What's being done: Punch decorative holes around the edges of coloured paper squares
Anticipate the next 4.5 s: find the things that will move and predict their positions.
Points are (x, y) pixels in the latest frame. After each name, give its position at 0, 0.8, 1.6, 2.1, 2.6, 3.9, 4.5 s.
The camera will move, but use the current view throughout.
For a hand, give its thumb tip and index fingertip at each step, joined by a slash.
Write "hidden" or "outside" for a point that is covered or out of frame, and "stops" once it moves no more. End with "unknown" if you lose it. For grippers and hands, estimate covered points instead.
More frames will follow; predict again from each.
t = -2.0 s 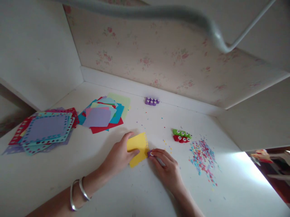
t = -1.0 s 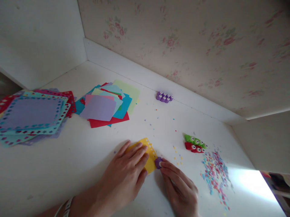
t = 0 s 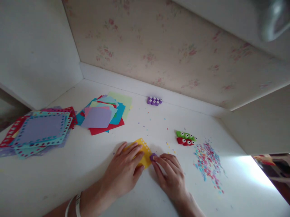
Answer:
yellow paper square: (144, 154) (145, 157) (145, 157) (143, 159) (141, 170) (141, 171) (147, 176)
purple craft punch: (153, 157) (186, 139) (190, 132) stops
purple craft punch: (157, 103) (157, 103) (157, 103) (157, 103) (160, 131) (153, 152) (149, 156)
left hand: (141, 164)/(146, 156) (142, 164)/(145, 155) (140, 162)/(145, 154) (131, 155)/(141, 145) (137, 157)/(140, 146) (141, 155)/(142, 154) (145, 169)/(146, 165)
right hand: (157, 163)/(153, 159) (193, 144)/(191, 138) (195, 120)/(191, 119) (159, 105)/(154, 102) (163, 133)/(160, 128) (157, 158)/(153, 153) (155, 163)/(149, 159)

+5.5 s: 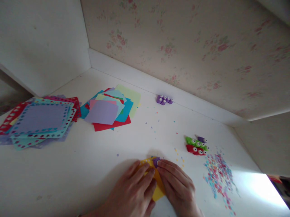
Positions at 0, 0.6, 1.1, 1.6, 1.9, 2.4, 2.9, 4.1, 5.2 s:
yellow paper square: (157, 182) (157, 181) (158, 183) (157, 180) (159, 181) (157, 177) (156, 182) (152, 182) (149, 186)
purple craft punch: (157, 162) (156, 162) (163, 166) (189, 170) (217, 141) (202, 138) hidden (202, 139) (202, 139)
purple craft punch: (163, 102) (163, 102) (163, 102) (163, 102) (163, 102) (163, 102) (163, 102) (168, 149) (160, 159)
left hand: (158, 201)/(157, 179) (158, 201)/(158, 180) (155, 204)/(161, 187) (150, 200)/(161, 197) (152, 197)/(161, 195) (149, 192)/(158, 191) (148, 179)/(156, 174) (143, 173)/(155, 167) (148, 168)/(154, 165)
right hand: (163, 175)/(157, 169) (166, 170)/(158, 165) (165, 169)/(162, 167) (194, 171)/(188, 164) (222, 141)/(214, 137) (206, 138)/(199, 134) (185, 124)/(180, 120) (175, 155)/(172, 151) (166, 167)/(164, 163)

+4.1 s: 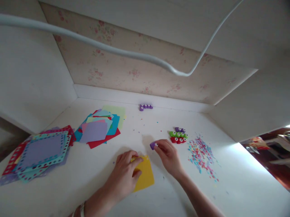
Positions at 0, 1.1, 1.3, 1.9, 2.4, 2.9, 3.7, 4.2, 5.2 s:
purple craft punch: (153, 145) (149, 155) (150, 155) (150, 156) (150, 156) (149, 157) stops
left hand: (136, 170)/(144, 161) (139, 164)/(143, 160) (138, 165)/(142, 160) (139, 165)/(142, 160) (138, 165)/(142, 159) (137, 165)/(142, 160) (138, 165)/(143, 161) (144, 172)/(148, 170) (153, 192)/(153, 180)
right hand: (156, 147)/(154, 144) (153, 159)/(150, 156) (153, 158)/(151, 156) (152, 159)/(150, 157) (153, 159)/(151, 156) (152, 161)/(149, 158) (151, 162)/(148, 159) (153, 167)/(146, 162) (154, 166)/(147, 163)

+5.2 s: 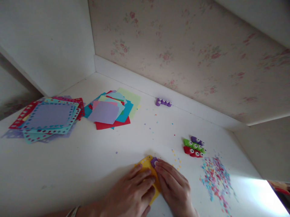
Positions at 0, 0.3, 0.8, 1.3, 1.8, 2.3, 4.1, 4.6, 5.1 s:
yellow paper square: (152, 177) (152, 177) (152, 175) (152, 175) (151, 177) (157, 181) (155, 172) stops
purple craft punch: (155, 162) (154, 162) (154, 162) (154, 161) (154, 160) (179, 165) (196, 139) stops
left hand: (154, 205)/(157, 190) (154, 204)/(158, 187) (154, 206)/(157, 190) (153, 203)/(157, 189) (155, 209)/(158, 193) (149, 208)/(159, 205) (146, 193)/(155, 194) (145, 192)/(156, 192) (149, 191)/(155, 187)
right hand: (162, 174)/(155, 168) (160, 173)/(157, 162) (157, 169)/(156, 165) (157, 169)/(155, 164) (157, 169)/(149, 164) (180, 168)/(178, 162) unknown

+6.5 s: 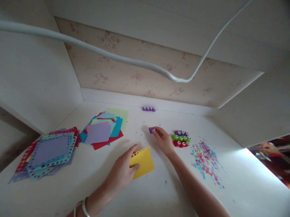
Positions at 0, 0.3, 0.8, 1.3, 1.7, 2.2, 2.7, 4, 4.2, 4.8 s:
yellow paper square: (142, 163) (143, 157) (144, 159) (144, 160) (144, 161) (145, 162) (146, 171) (149, 167) stops
purple craft punch: (152, 130) (155, 149) (155, 146) (154, 147) (154, 148) (153, 151) (148, 154) (144, 153) (144, 153) (145, 155)
left hand: (136, 164)/(138, 146) (139, 158)/(138, 148) (140, 159)/(138, 148) (140, 160)/(138, 149) (140, 160)/(139, 149) (141, 163)/(139, 150) (146, 176)/(144, 160) (151, 187)/(150, 172) (151, 186)/(150, 172) (153, 186)/(151, 175)
right hand: (153, 130)/(151, 129) (157, 151)/(155, 148) (156, 150)/(155, 146) (155, 151)/(154, 147) (155, 151)/(154, 148) (154, 153)/(153, 150) (152, 158)/(148, 153) (154, 160)/(147, 156) (154, 160)/(147, 157) (150, 158)/(146, 158)

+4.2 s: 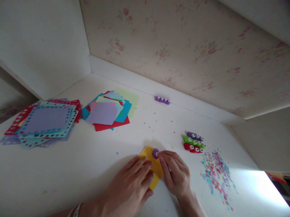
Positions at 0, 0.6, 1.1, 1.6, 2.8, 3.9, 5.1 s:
yellow paper square: (154, 166) (152, 166) (154, 166) (155, 168) (149, 165) (149, 172) (147, 178)
purple craft punch: (155, 154) (156, 154) (166, 151) (187, 140) hidden (192, 136) (192, 136)
purple craft punch: (168, 102) (168, 102) (168, 102) (168, 102) (169, 104) (164, 150) (157, 155)
left hand: (154, 190)/(155, 173) (157, 190)/(155, 176) (153, 191)/(154, 182) (149, 184)/(154, 181) (141, 158)/(141, 144) (147, 161)/(146, 161) (144, 164)/(145, 162)
right hand: (163, 161)/(156, 157) (158, 158)/(154, 157) (169, 154)/(166, 151) (193, 144)/(190, 138) (166, 104)/(168, 101) (169, 156)/(167, 150) (161, 162)/(158, 157)

